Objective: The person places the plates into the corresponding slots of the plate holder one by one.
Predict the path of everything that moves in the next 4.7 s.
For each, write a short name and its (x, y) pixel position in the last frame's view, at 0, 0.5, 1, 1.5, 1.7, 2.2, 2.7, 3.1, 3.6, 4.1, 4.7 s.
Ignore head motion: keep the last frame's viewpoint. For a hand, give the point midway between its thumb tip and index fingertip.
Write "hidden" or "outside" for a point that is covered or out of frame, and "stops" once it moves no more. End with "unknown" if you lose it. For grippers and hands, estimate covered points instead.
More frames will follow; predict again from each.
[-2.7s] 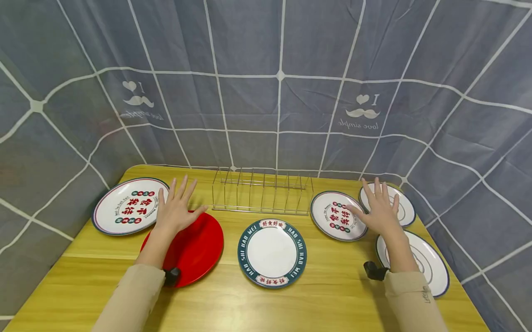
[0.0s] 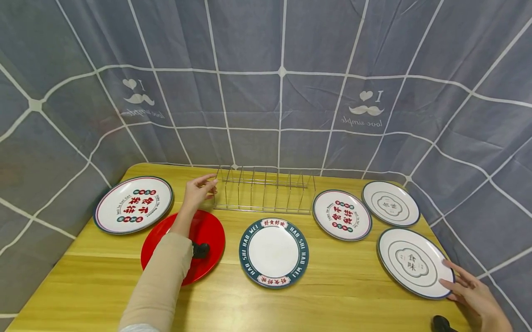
white plate with black flower-shaped emblem: (414, 263) (414, 263) (415, 262) (422, 242) (413, 217) (364, 178) (307, 160) (277, 157) (252, 155) (240, 160) (236, 171)
right hand: (440, 267) (440, 270) (449, 268) (459, 251) (448, 226) (393, 180) (330, 156) (293, 150) (260, 146) (235, 152) (228, 166)

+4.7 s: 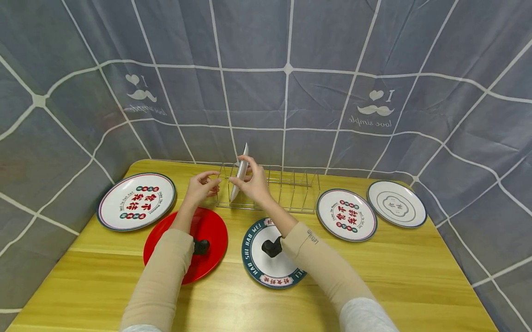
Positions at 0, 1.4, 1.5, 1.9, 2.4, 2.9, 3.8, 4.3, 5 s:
white plate with red characters: (347, 215) (347, 215) (347, 215) (347, 215) (347, 215) (347, 215) (346, 218) (346, 216) (363, 184)
right hand: (230, 168) (302, 153) (314, 156) (360, 178) (378, 203) (374, 216) (365, 221) (370, 219) (390, 188)

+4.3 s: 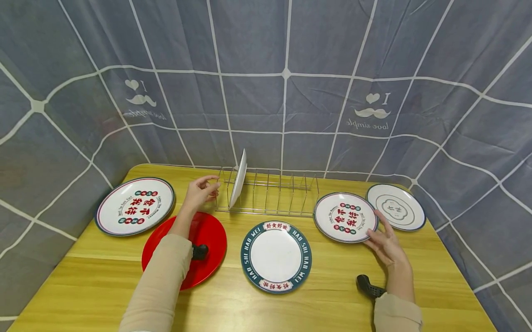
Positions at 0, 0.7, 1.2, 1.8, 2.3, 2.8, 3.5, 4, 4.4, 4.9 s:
white plate with red characters: (345, 218) (362, 185) (325, 166) (280, 163) (262, 162) (255, 164) (252, 175) stops
right hand: (369, 221) (388, 190) (348, 165) (295, 158) (266, 156) (250, 159) (244, 170) (242, 175) (247, 171) (335, 153)

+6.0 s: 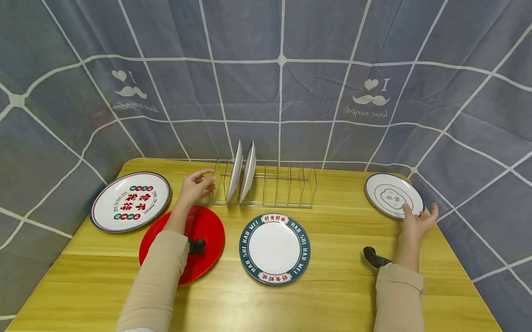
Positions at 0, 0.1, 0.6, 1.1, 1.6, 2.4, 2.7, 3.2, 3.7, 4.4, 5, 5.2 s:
white plate with black flower-shaped emblem: (394, 196) (394, 196) (394, 196) (394, 197) (394, 199) (390, 191) (383, 172) (342, 151) (298, 152) (267, 160) (260, 170) (260, 171)
right hand: (421, 204) (420, 206) (412, 212) (405, 215) (408, 212) (410, 201) (404, 184) (364, 157) (315, 152) (269, 158) (256, 170) (255, 171)

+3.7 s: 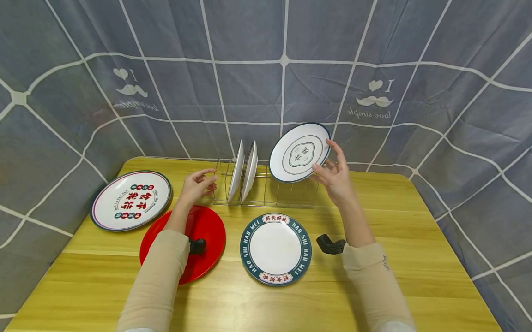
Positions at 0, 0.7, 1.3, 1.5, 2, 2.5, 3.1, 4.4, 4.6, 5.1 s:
white plate with black flower-shaped emblem: (300, 152) (269, 160) (262, 170) stops
white plate with teal lettered rim: (276, 249) (276, 249) (276, 249) (276, 249) (276, 249) (276, 249) (276, 249) (277, 249) (278, 249) (289, 238)
right hand: (317, 153) (271, 159) (258, 170) (257, 172) (257, 174) (289, 167) (306, 203) (294, 238) (297, 236) (312, 226)

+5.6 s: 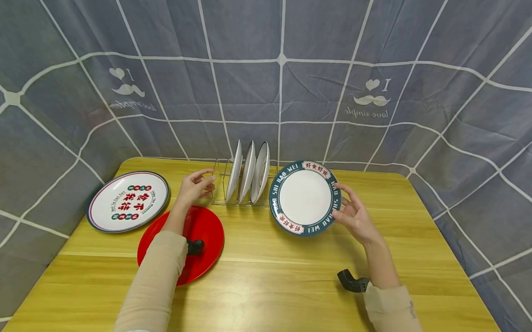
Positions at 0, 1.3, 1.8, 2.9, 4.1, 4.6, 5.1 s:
white plate with teal lettered rim: (305, 198) (281, 162) (276, 166) (273, 172) stops
left hand: (212, 174) (212, 174) (212, 174) (212, 174) (162, 202) (133, 234) (144, 244)
right hand: (331, 200) (282, 166) (274, 170) (267, 179) (247, 213) (224, 224) (214, 229)

